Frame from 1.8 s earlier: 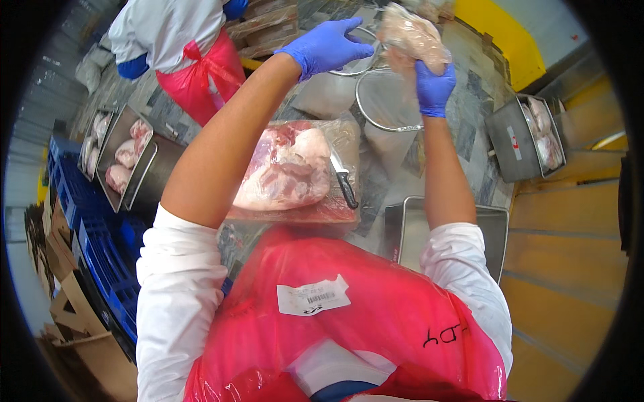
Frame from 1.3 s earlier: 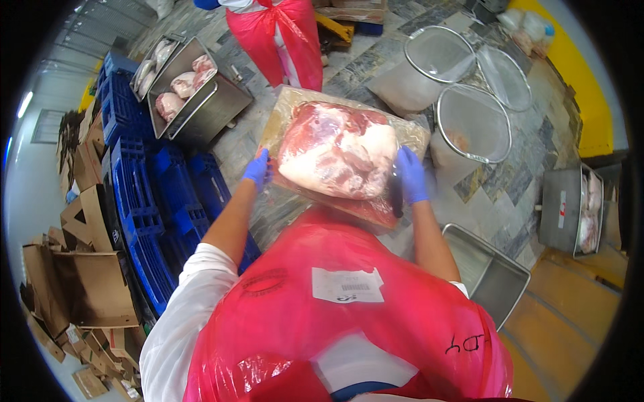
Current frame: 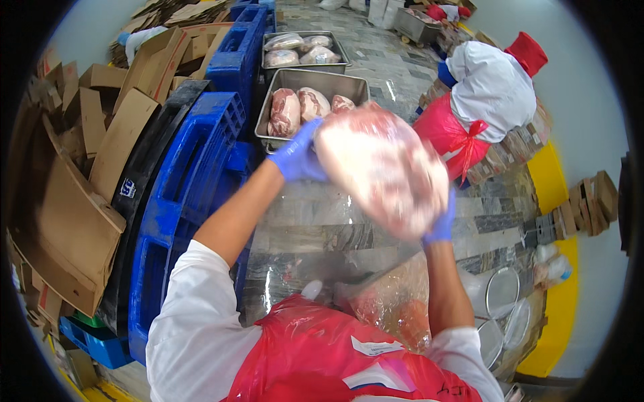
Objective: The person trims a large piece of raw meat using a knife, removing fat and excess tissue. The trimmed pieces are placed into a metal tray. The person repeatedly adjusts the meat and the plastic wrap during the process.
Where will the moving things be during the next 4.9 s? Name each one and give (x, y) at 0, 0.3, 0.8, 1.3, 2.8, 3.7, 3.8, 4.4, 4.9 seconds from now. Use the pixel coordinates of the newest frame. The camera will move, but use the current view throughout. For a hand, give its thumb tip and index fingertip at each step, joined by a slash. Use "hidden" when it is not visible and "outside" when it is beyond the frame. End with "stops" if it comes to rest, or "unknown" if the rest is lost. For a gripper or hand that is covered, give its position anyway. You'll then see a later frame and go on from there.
large raw pork leg with white fat: (382, 169) (317, 118) (317, 118) hidden hidden hidden hidden hidden hidden
left hand: (316, 116)/(337, 138) (209, 137)/(239, 134) (320, 244)/(318, 249) (411, 284)/(406, 282) (362, 366)/(359, 359) (365, 384)/(359, 380) (364, 391)/(359, 387) outside (384, 393)/(377, 391)
right hand: (440, 188)/(420, 180) (376, 180)/(346, 183) (374, 399)/(370, 401) (287, 392)/(280, 392) outside outside outside outside outside

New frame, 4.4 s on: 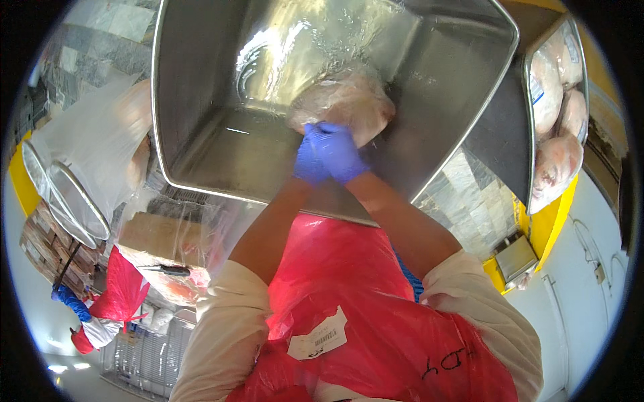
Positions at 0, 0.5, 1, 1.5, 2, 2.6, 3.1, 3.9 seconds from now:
large round raw pork leg: (344, 107) (305, 98) (300, 94) (273, 114) (249, 189) (171, 321) (183, 329) (184, 318)
knotted clear plastic bag: (340, 109) (303, 98) (299, 92) (275, 113) (239, 222) (166, 338) (184, 349) (183, 339)
left hand: (336, 138)/(321, 124) (255, 113)/(264, 118) (286, 115)/(280, 121) (317, 168)/(309, 159) (310, 321)/(308, 310) (157, 358)/(157, 347) (180, 324)/(187, 327) (212, 329)/(217, 327)
right hand: (305, 128)/(309, 137) (353, 96)/(359, 99) (344, 81)/(344, 84) (323, 82)/(320, 87) (369, 120)/(355, 120) (194, 266)/(202, 256) (170, 305)/(151, 295) (131, 226)/(128, 218)

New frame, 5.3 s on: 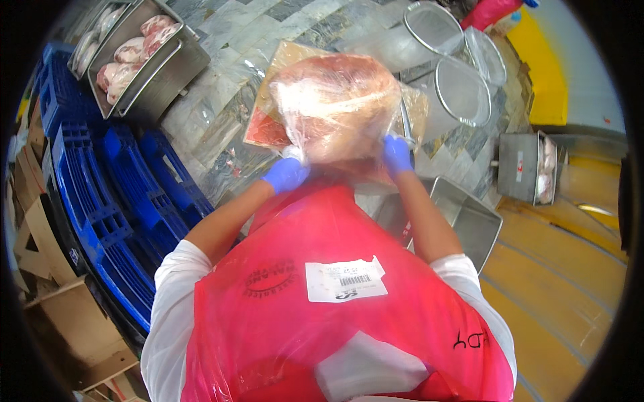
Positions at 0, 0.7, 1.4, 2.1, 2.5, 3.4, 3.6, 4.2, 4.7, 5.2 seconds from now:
large round raw pork leg: (335, 107) (360, 131) (340, 106) (340, 106) (334, 103) (325, 111) (324, 111) (336, 110) (318, 116) (339, 105)
knotted clear plastic bag: (337, 119) (357, 138) (355, 58) (289, 119) (328, 126) (322, 126) (320, 130) (336, 125) (319, 125) (319, 119)
left hand: (306, 170)/(302, 173) (315, 165)/(313, 170) outside (178, 132)/(195, 140) (320, 71)/(306, 45) (270, 115)/(283, 121) (273, 144)/(274, 146) (301, 138)/(301, 141) (280, 120)/(287, 122) (287, 79)/(282, 89)
right hand: (384, 143)/(383, 145) (390, 152)/(393, 162) (404, 87)/(410, 78) (354, 144)/(360, 147) (369, 171)/(375, 173) (391, 175)/(408, 163) (374, 122)/(398, 103) (389, 162)/(392, 166) (367, 109)/(376, 107) (379, 109)/(366, 105)

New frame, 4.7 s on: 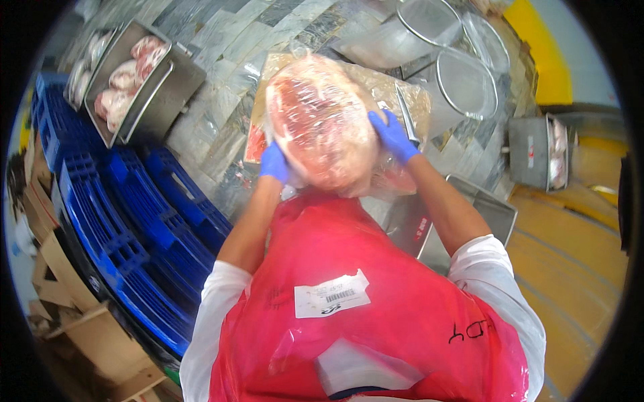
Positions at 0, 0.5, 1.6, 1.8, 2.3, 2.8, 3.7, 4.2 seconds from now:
large round raw pork leg: (320, 126) (339, 116) (371, 112) (372, 112) (333, 115) (315, 114) (312, 122) (308, 121)
knotted clear plastic bag: (322, 136) (318, 136) (320, 133) (321, 133) (298, 122) (179, 159) (304, 119) (290, 116)
left hand: (281, 135)/(289, 134) (279, 99)/(275, 112) (291, 120)/(303, 119) (306, 118)/(318, 119) (252, 56)/(261, 58) (89, 179)/(95, 155) (280, 134)/(265, 120) (228, 103)/(241, 103)
right hand: (369, 116)/(379, 111) (380, 117)/(367, 113) (415, 106)/(421, 100) (416, 112)/(423, 108) (365, 112)/(348, 112) (307, 160)/(297, 138) (348, 51)/(352, 51) (328, 51)/(340, 30)

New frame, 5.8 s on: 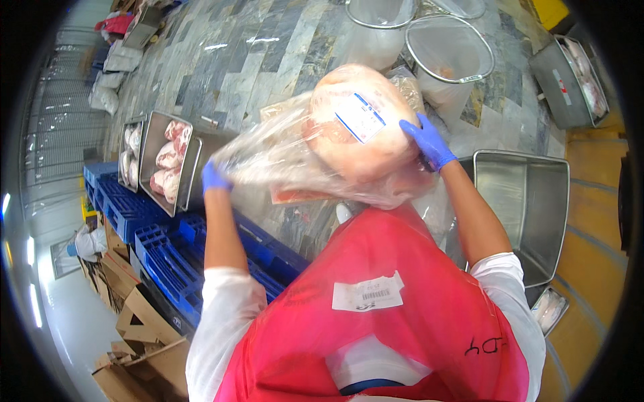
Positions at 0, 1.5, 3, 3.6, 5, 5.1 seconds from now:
large round raw pork leg: (362, 123) (371, 122) (365, 114) (337, 135) stops
knotted clear plastic bag: (287, 151) (328, 151) (260, 174) (264, 198) (299, 110) (297, 112)
left hand: (217, 152)/(228, 146) (329, 139)/(338, 136) (194, 213)/(200, 200) (205, 225)/(206, 212) (264, 58)/(257, 61) (263, 63)/(256, 66)
right hand: (403, 122)/(409, 117) (410, 121)/(426, 105) (414, 97)/(398, 102) (369, 203)/(370, 196) (343, 80)/(343, 63) (339, 91)/(339, 73)

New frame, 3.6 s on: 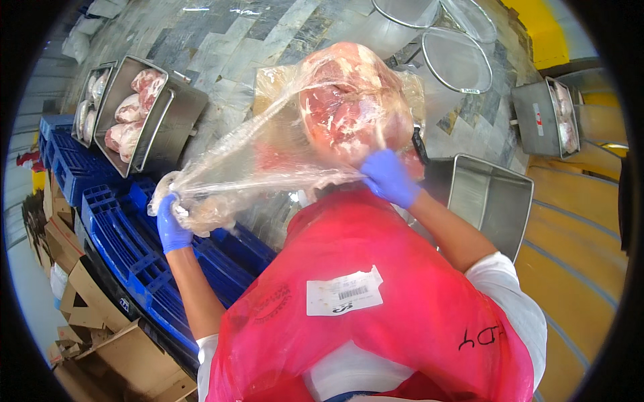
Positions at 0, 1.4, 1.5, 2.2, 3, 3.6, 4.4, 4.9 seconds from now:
large round raw pork leg: (354, 105) (354, 105) (354, 105) (347, 111) (346, 113) (346, 113) (337, 125) (335, 122)
knotted clear plastic bag: (252, 166) (313, 74) (310, 76) (314, 126) (294, 137) (293, 117) (296, 150) (316, 114)
left hand: (173, 194)/(175, 178) (288, 13)/(277, 15) (284, 18)/(272, 20) (310, 144)/(308, 139) (271, 131)/(265, 115) (265, 106)/(271, 104) (284, 148)/(291, 144) (316, 82)/(318, 84)
right hand: (364, 183)/(364, 176) (370, 57)/(375, 41) (363, 66)/(367, 49) (389, 75)/(396, 71) (333, 53)/(330, 40) (405, 102)/(410, 90) (380, 113)/(386, 95) (364, 117)/(352, 121)

